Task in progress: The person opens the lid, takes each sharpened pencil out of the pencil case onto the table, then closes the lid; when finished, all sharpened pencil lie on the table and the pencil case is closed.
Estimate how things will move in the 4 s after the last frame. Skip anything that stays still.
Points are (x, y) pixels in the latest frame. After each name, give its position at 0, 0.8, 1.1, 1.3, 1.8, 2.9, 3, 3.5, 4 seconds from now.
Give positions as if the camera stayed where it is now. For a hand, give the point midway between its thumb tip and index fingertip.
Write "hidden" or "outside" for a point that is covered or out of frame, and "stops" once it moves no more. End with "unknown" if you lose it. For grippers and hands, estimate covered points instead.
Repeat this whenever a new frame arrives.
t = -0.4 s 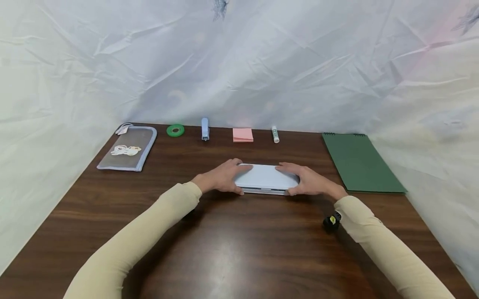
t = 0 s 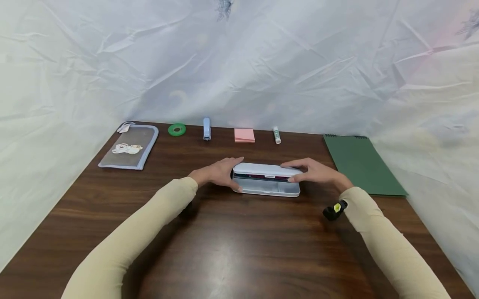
pale blue hinged pencil case: (266, 179) (267, 170) stops
left hand: (245, 173) (241, 174) (246, 175) (247, 176) (247, 176) (271, 171) (272, 172) (274, 176) (276, 171)
right hand: (288, 174) (289, 142) (295, 141) (300, 154) (290, 179) stops

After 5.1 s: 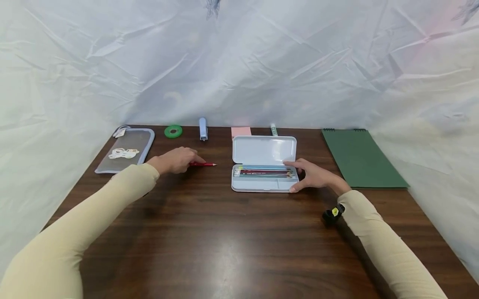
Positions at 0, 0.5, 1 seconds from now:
left hand: (197, 164) (196, 164) (217, 155)

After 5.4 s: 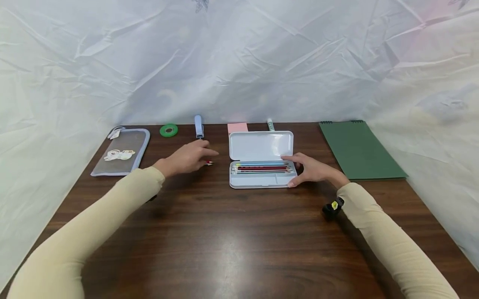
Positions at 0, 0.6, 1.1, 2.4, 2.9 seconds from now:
left hand: (213, 159) (258, 169) (262, 169) (269, 167) (269, 164)

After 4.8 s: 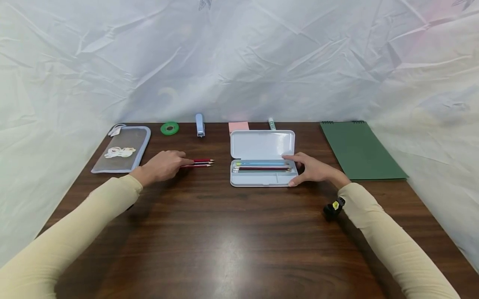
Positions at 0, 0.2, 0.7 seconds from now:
left hand: (187, 166) (188, 166) (196, 163)

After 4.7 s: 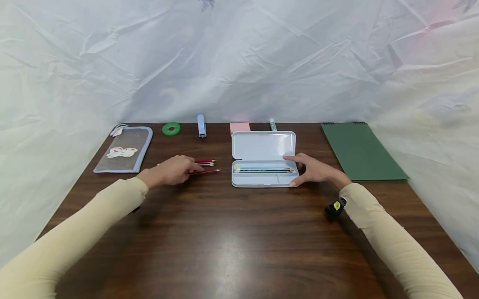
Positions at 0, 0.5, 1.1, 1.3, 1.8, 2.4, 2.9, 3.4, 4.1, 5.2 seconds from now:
light blue pencil: (263, 168) (263, 168) (263, 168) (263, 168) (263, 168) (263, 168) (265, 168) (265, 167) (265, 168) (244, 160)
left hand: (195, 172) (188, 170) (189, 167) (189, 166) (216, 164) (268, 172) (270, 168) (270, 167) (271, 169) (251, 158)

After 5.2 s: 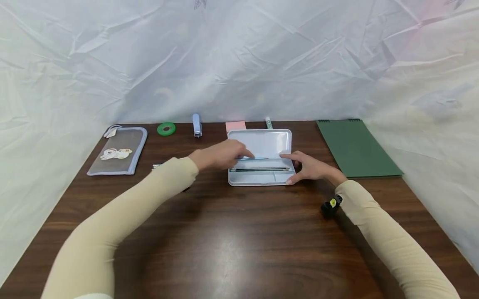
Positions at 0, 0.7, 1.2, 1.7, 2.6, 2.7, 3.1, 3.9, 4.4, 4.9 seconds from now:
light blue pencil: (240, 159) (185, 175) (183, 172) stops
dark green striped pencil: (260, 169) (260, 169) (260, 169) (260, 169) (261, 169) (260, 170) (259, 170) (227, 168) (191, 177) (177, 177)
left hand: (247, 158) (193, 175) (188, 171) (187, 168) (262, 169) (262, 168) (261, 169) (225, 169) (188, 177) (174, 177)

